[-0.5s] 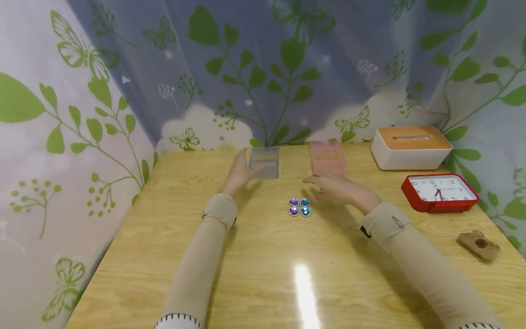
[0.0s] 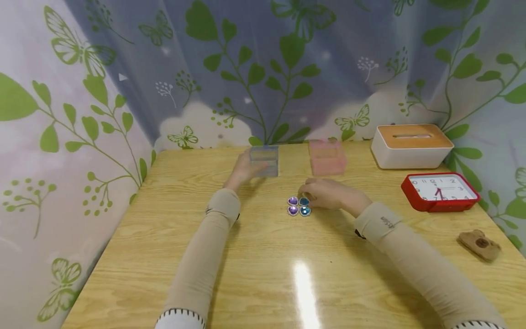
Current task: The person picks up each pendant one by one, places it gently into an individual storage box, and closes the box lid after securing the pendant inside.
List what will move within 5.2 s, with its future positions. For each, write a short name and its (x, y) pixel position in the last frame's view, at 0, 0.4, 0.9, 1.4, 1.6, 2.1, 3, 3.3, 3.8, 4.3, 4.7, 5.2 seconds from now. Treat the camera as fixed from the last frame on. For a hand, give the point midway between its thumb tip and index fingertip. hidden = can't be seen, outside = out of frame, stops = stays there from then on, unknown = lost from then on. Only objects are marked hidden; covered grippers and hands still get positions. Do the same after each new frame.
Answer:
blue heart pendant: (304, 201) (304, 201) (304, 201) (306, 197) (305, 194) (299, 181) (279, 158) (273, 156) (266, 156) (262, 158) (256, 163) (259, 165)
right hand: (301, 200) (302, 202) (303, 202) (303, 200) (303, 196) (297, 182) (278, 159) (273, 157) (266, 157) (262, 159) (259, 159) (267, 147)

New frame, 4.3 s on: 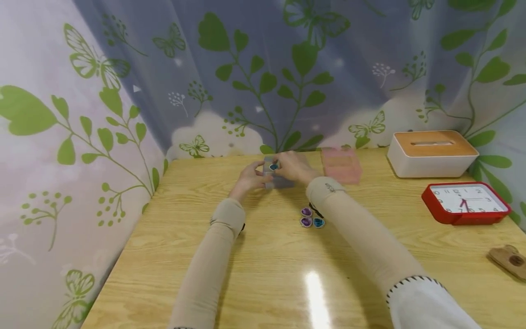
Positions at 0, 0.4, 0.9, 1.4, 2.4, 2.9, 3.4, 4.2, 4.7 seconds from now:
blue heart pendant: (319, 223) (319, 223) (319, 223) (319, 223) (318, 221) (319, 221) (320, 206) (301, 171) (291, 164)
right hand: (273, 168) (271, 168) (279, 156) (300, 163) (315, 218) (316, 221) (316, 205) (297, 171) (287, 165)

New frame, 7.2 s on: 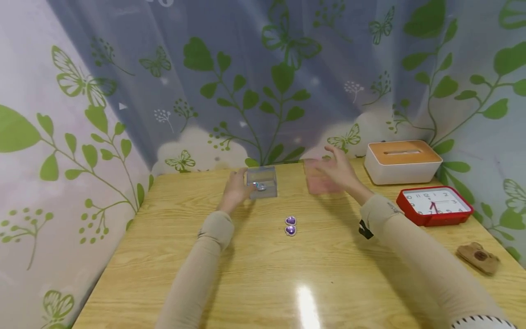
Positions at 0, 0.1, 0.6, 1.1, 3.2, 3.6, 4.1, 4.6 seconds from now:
purple heart pendant: (290, 220) (290, 220) (290, 220) (290, 220) (305, 182) (306, 178) (311, 175) (313, 173)
left hand: (254, 176) (259, 175) (289, 200) (292, 213) (306, 183) (308, 178) (313, 175) (314, 175)
right hand: (318, 154) (320, 157) (323, 167) unknown

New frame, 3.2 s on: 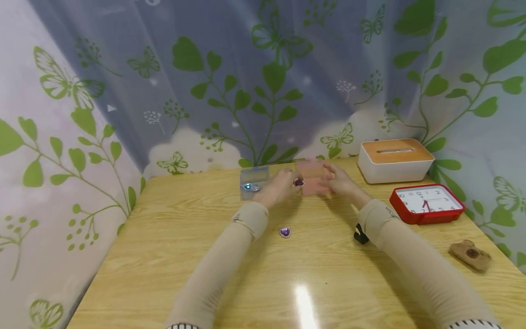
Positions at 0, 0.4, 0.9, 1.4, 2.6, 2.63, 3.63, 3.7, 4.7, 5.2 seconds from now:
purple heart pendant: (298, 183) (299, 179) (305, 175) (307, 174) (310, 184) stops
purple heart pendant: (285, 232) (285, 232) (285, 232) (285, 232) (285, 232) (285, 232) (285, 232) (285, 232) (288, 227) (292, 213)
left hand: (299, 183) (301, 178) (307, 175) (308, 175) (296, 182) (296, 184) (289, 228) (289, 229) (289, 226) (295, 213)

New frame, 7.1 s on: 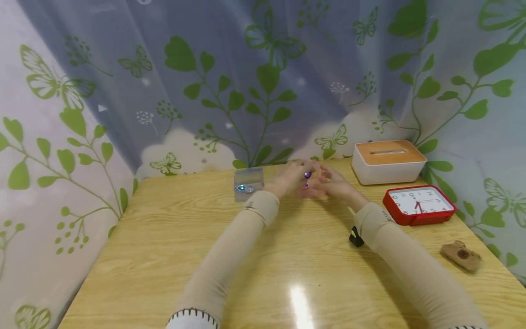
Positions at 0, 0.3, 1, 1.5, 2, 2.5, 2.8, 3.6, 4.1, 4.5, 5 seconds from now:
purple heart pendant: (307, 175) (313, 175) (316, 184) stops
left hand: (313, 177) (318, 180) (319, 182) (304, 156) (291, 153) (293, 156) (292, 154) (294, 161) (297, 169) (296, 176) (296, 176)
right hand: (315, 173) (314, 172) (315, 174) (322, 147) (320, 150) (314, 157) (316, 151) (318, 158) (313, 168) (313, 173) (313, 173)

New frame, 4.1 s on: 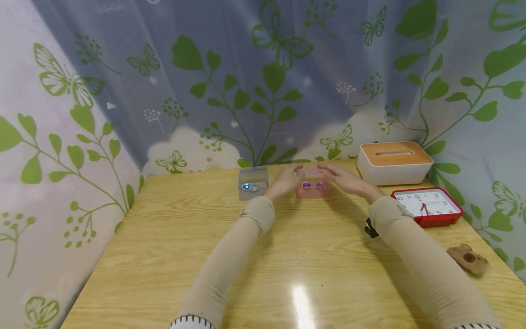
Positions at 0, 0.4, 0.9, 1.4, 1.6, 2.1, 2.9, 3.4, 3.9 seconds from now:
left hand: (302, 169) (301, 176) (300, 176) (262, 151) (247, 154) (240, 166) stops
right hand: (318, 168) (318, 173) (318, 173) (301, 147) (286, 148) (270, 161) stops

